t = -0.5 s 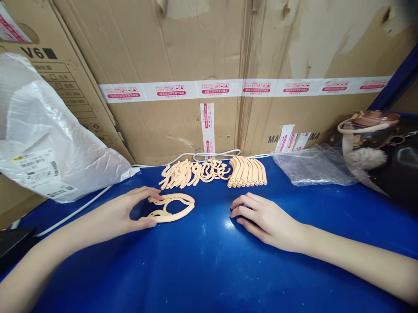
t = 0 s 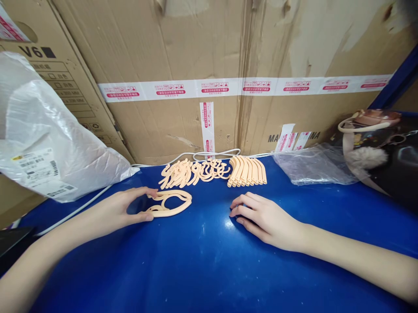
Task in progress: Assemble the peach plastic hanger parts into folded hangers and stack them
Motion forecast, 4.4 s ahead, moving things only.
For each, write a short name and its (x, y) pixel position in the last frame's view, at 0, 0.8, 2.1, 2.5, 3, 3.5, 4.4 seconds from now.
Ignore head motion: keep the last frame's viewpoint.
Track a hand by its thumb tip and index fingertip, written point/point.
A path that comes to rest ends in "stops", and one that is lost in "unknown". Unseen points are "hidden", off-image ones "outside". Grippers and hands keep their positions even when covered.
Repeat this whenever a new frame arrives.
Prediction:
long curved peach hanger arm: hidden hidden (275, 211) (242, 244) (229, 232) (228, 236) (233, 239)
long curved peach hanger arm: hidden hidden (278, 205) (243, 236) (229, 225) (228, 230) (230, 230)
left hand: (155, 214)/(160, 195) (156, 213)/(159, 192) (190, 218)/(198, 209) (232, 245)/(232, 232) (223, 237)/(219, 231) (223, 241)/(219, 236) (201, 225)/(223, 217)
right hand: (240, 219)/(233, 221) (242, 212)/(233, 203) (281, 217)/(274, 211) (257, 250)/(250, 240) (243, 243)/(246, 232) (246, 250)/(250, 233) (234, 213)/(237, 201)

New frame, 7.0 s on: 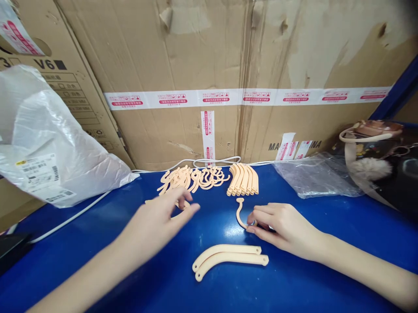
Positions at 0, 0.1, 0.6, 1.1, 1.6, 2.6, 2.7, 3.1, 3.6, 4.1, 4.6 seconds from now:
pair of short notched peach hanger pieces: hidden hidden (164, 188) (157, 169) (202, 192) (216, 214) stops
left hand: (197, 205)/(189, 205) (179, 186)/(169, 190) (170, 187)/(159, 191) (162, 173)/(158, 169) (185, 206)/(184, 218) (202, 223)/(204, 215) (203, 223)/(207, 216) (197, 222)/(205, 221) (200, 221)/(203, 224) (204, 219)/(204, 222) (204, 232)/(213, 220)
right hand: (249, 228)/(252, 229) (250, 227)/(252, 231) (251, 227)/(254, 232) (251, 227)/(255, 233) (241, 199)/(231, 194) (224, 203)/(223, 205) (224, 203)/(222, 204) (221, 207)/(224, 207) (224, 203)/(218, 202) (229, 202)/(221, 203) (245, 209)/(242, 210)

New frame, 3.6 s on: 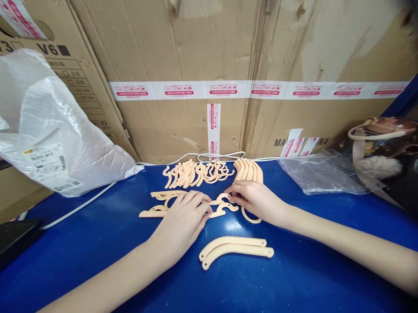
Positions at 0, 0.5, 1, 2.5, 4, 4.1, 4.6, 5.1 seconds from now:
long curved peach hanger arm: (236, 249) (236, 249) (236, 249) (236, 249) (246, 256) (251, 254) (219, 243) (207, 229)
peach plastic hanger hook: (247, 217) (247, 217) (249, 216) (246, 192) (247, 196) stops
left hand: (207, 212)/(210, 216) (211, 211)/(210, 214) (212, 223)/(220, 212) (212, 229)/(220, 233) (232, 259)/(223, 265) (236, 259)/(227, 258) (211, 215)/(210, 221) (217, 224)/(216, 241)
right hand: (230, 196)/(225, 195) (236, 195)/(228, 196) (252, 203)/(249, 204) (244, 207)/(249, 213) (246, 209)/(249, 215) (245, 209)/(249, 214) (244, 212)/(248, 217) (244, 213)/(247, 218)

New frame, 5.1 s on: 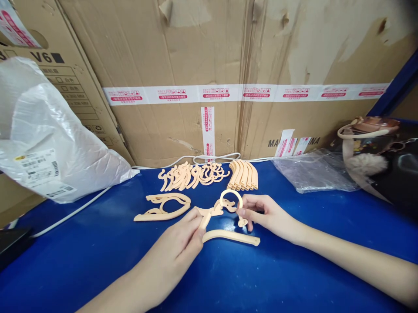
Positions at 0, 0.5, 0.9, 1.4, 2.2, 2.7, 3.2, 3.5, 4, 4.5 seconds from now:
long curved peach hanger arm: (201, 230) (211, 242) (204, 232) (210, 229) (216, 226) (218, 228) (219, 230) (220, 231) stops
left hand: (208, 223)/(209, 241) (222, 246)/(216, 247) (213, 231)/(199, 248) (215, 228)/(210, 242) (214, 231)/(224, 218) (215, 233)/(227, 223) (215, 235)/(225, 224) (215, 236)/(224, 225) (212, 235)/(225, 223) (214, 239)/(225, 224)
right hand: (236, 212)/(240, 218) (234, 215)/(239, 211) (234, 215)/(239, 211) (235, 207)/(238, 202) (239, 206)/(232, 186) (239, 208)/(232, 187) (238, 209)/(232, 186) (238, 209)/(232, 186) (239, 208)/(232, 183) (240, 205)/(232, 182)

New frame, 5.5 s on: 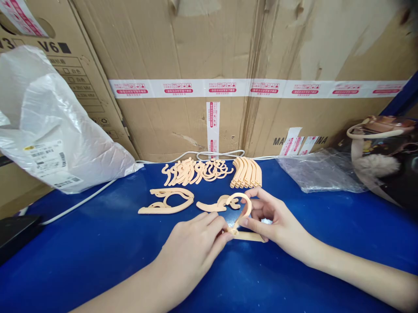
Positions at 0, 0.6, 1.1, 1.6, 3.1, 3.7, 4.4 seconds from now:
long curved peach hanger arm: hidden (192, 251) (191, 244) (192, 250) (197, 248) (207, 238) (163, 230)
long curved peach hanger arm: (243, 236) (235, 229) (244, 226) (243, 224) (239, 230) (240, 230) (241, 222)
peach plastic hanger hook: (247, 206) (215, 185) (212, 184) (218, 191) (221, 190) (223, 191) (230, 202)
left hand: (230, 233)/(225, 241) (220, 211)/(216, 218) (218, 205)/(222, 202) (223, 211)/(226, 210) (228, 216)/(227, 217) (223, 216)/(228, 216) (224, 231)/(220, 226)
right hand: (238, 221)/(242, 206) (240, 227)/(236, 231) (245, 231)/(241, 232) (242, 229)/(238, 227) (242, 234)/(235, 229) (243, 233)/(235, 231) (240, 226)/(238, 222)

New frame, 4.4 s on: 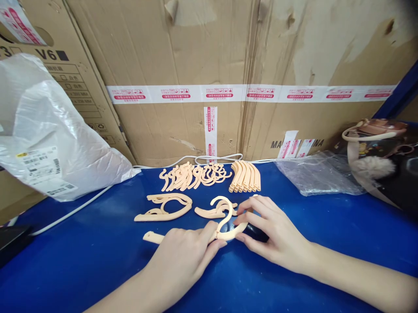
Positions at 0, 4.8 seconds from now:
long curved peach hanger arm: (160, 239) (255, 284)
peach plastic hanger hook: (229, 208) (233, 230)

